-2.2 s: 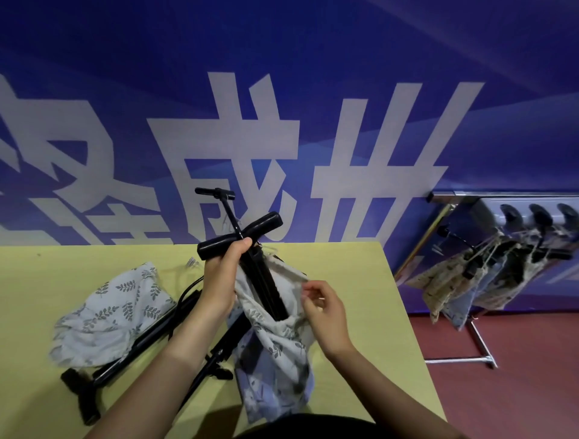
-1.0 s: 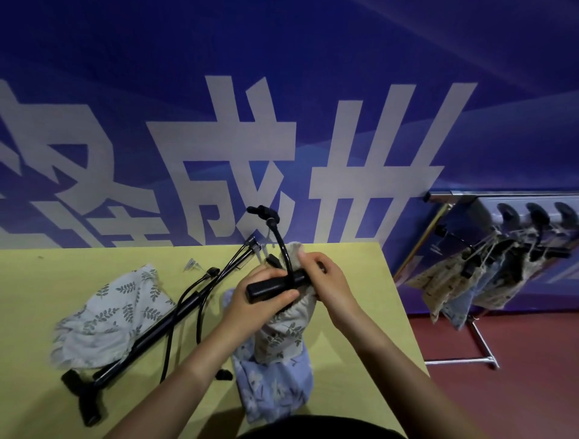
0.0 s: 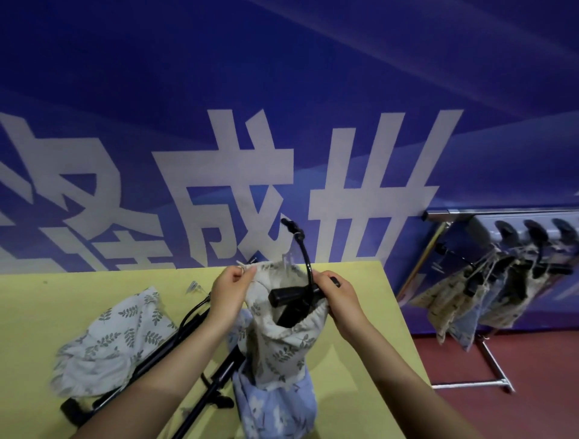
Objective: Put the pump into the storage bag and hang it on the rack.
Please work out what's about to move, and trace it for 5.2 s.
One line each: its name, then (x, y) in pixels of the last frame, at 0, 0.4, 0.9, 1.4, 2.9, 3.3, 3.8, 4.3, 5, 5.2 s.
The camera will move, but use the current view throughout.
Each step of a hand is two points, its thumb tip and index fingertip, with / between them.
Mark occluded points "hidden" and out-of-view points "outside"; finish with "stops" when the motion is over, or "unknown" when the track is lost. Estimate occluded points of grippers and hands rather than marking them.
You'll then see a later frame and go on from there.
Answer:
black hand pump: (297, 306) (280, 299) (256, 290) (249, 279) (256, 296) (262, 291) (307, 311) (366, 306) (364, 305) (352, 294)
white leaf-print drawstring bag: (282, 342) (272, 341) (253, 342) (255, 335) (264, 344) (269, 352) (318, 359) (375, 352) (367, 354) (356, 348)
left hand: (254, 265)/(244, 285) (230, 261)/(232, 274) (250, 272)/(241, 233) (246, 257)/(242, 240) (254, 284)/(256, 280) (258, 282)/(264, 277) (298, 297)/(297, 274) (358, 289)/(356, 258) (358, 291)/(350, 267) (320, 268)/(323, 275)
right hand: (311, 271)/(321, 291) (298, 257)/(295, 273) (266, 261)/(269, 272) (297, 293)/(302, 301) (297, 258)/(298, 266) (306, 242)/(298, 241) (337, 266)/(328, 274) (388, 281)/(389, 285) (386, 267)/(382, 277) (372, 272)/(372, 281)

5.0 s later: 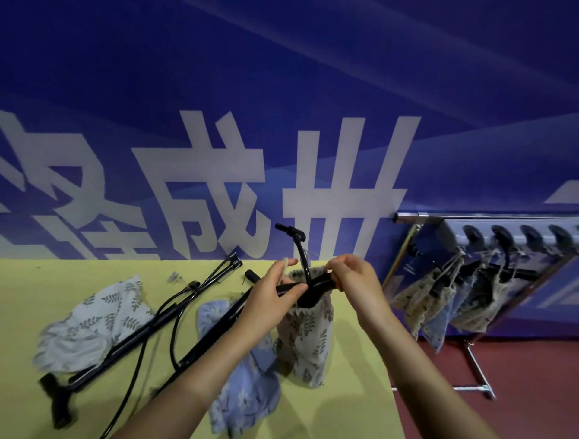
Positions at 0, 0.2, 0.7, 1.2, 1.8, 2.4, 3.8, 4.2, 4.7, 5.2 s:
black hand pump: (308, 295) (301, 285) (283, 298) (271, 306) (353, 300) (506, 301) (571, 299) (534, 286) (535, 291) (550, 287)
white leaf-print drawstring bag: (306, 339) (298, 334) (279, 335) (264, 341) (348, 330) (538, 313) (551, 301) (536, 300) (521, 294) (509, 295)
left hand: (305, 282)/(300, 260) (269, 259)/(272, 266) (252, 267)/(263, 249) (258, 261)/(276, 260) (355, 247)/(377, 249) (513, 253)/(515, 248) outside (546, 249)/(547, 258) (543, 254)/(541, 261) (501, 245)/(513, 252)
right hand: (332, 261)/(326, 270) (321, 265)/(319, 274) (287, 277)/(299, 258) (282, 265)/(274, 272) (361, 265)/(357, 274) (521, 259)/(529, 267) outside (560, 253)/(566, 257) (552, 258)/(553, 262) (550, 248)/(548, 250)

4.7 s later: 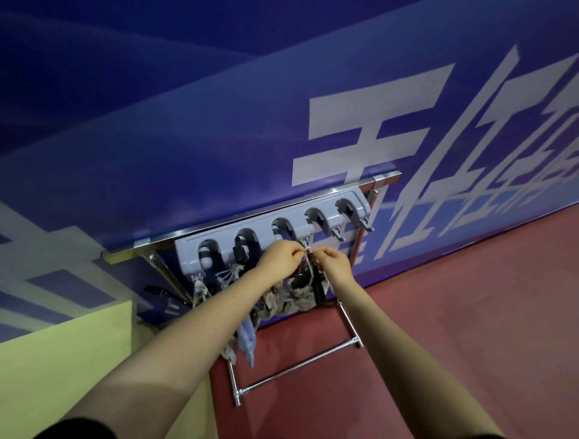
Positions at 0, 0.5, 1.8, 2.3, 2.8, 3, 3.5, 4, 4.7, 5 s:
black hand pump: (315, 285) (328, 276) (328, 276) (328, 276) (328, 276) (328, 276) (328, 276) (328, 276) hidden hidden
white leaf-print drawstring bag: (297, 297) (284, 303) (284, 303) (284, 303) (284, 303) (284, 303) (284, 303) (284, 303) hidden hidden
left hand: (299, 251)/(303, 258) (219, 273)/(234, 278) outside outside outside outside outside outside outside outside
right hand: (312, 252)/(311, 257) (273, 261)/(271, 265) outside outside outside outside outside outside outside outside

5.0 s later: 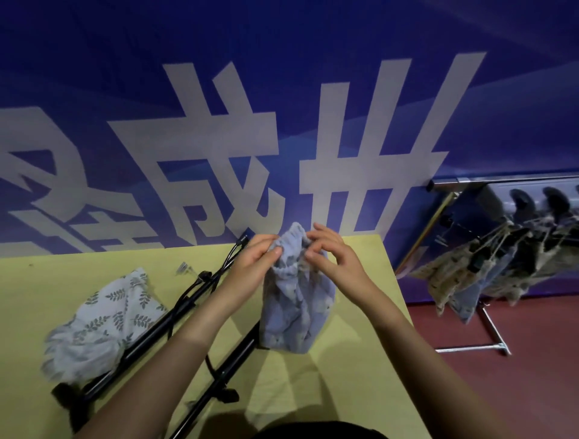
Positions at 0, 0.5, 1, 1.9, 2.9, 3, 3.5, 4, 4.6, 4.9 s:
blue floral drawstring bag: (296, 291) (269, 305) (263, 320) (255, 306) (201, 310) (203, 310) (209, 319) (194, 359) (239, 375) (298, 392)
small metal inflation needle: hidden hidden hidden hidden (257, 278) (257, 279) (225, 275) (219, 334) hidden hidden
left hand: (281, 247)/(289, 250) (253, 232)/(250, 244) (248, 277)/(244, 295) (229, 295)/(238, 307) (179, 278)/(196, 285) (188, 275)/(200, 286) (197, 288)/(212, 295) (172, 324)/(205, 322) (204, 343)/(226, 335) (249, 298)/(258, 294)
right hand: (303, 256)/(304, 251) (280, 253)/(276, 269) (270, 258)/(249, 266) (291, 272)/(276, 273) (259, 280)/(266, 280) (258, 282)/(265, 284) (227, 280)/(230, 293) (217, 331)/(220, 350) (260, 374)/(262, 385) (314, 314)/(331, 342)

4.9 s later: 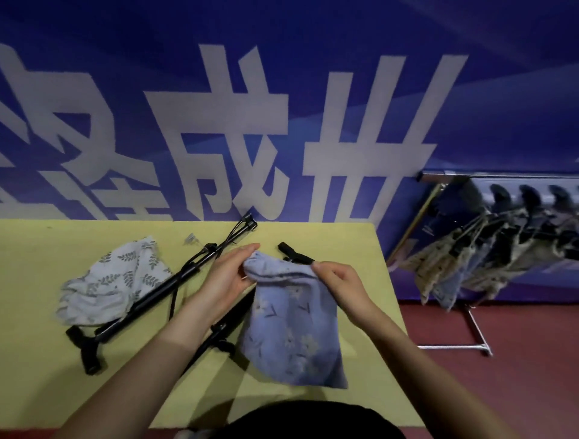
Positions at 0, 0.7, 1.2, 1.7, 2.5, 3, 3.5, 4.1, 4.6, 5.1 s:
black hand pump: (226, 324) (226, 324) (225, 318) (218, 272) (261, 241) (258, 235) (253, 236) (246, 282) (261, 306) (259, 304)
blue floral drawstring bag: (291, 321) (307, 332) stops
left hand: (254, 250)/(261, 249) (203, 311)/(207, 307) (174, 365)/(177, 358) (149, 311)/(156, 297) (143, 249)/(148, 258) (157, 240)/(161, 245) (174, 218)/(179, 224) (219, 266)/(229, 284) (211, 214)/(222, 220) (252, 238)/(259, 243)
right hand: (309, 262)/(322, 289) (296, 282)/(299, 290) (245, 287)/(245, 293) (260, 242)/(261, 249) (363, 195)/(351, 202) (354, 189)/(342, 196) (329, 208)/(315, 213) (309, 211)/(298, 225) (281, 237)/(276, 251) (285, 226)/(258, 243)

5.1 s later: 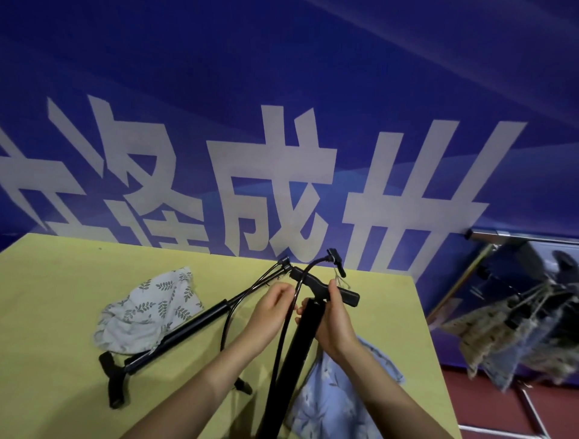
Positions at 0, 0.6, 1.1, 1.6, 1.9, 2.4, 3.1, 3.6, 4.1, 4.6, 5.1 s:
black hand pump: (294, 362) (300, 351) (296, 354) (304, 366) (290, 377) (277, 388) (275, 386) (283, 384) (290, 382) (287, 390) (284, 377)
left hand: (291, 287)/(297, 293) (299, 294)/(300, 315) (308, 292)/(312, 301) (325, 305)/(331, 299) (316, 305)/(328, 304) (319, 326)/(331, 335) (315, 314)/(316, 348) (317, 318)/(325, 354) (326, 319)/(333, 349) (322, 327)/(324, 350) (316, 313)/(317, 334)
right hand: (326, 278)/(297, 293) (342, 268)/(328, 279) (329, 279)/(318, 290) (329, 289)/(336, 270) (318, 280)/(313, 279) (324, 304)/(318, 287) (328, 293)/(329, 280) (330, 296)/(330, 286) (345, 305)/(344, 302) (337, 306)/(337, 306) (349, 309)/(348, 300)

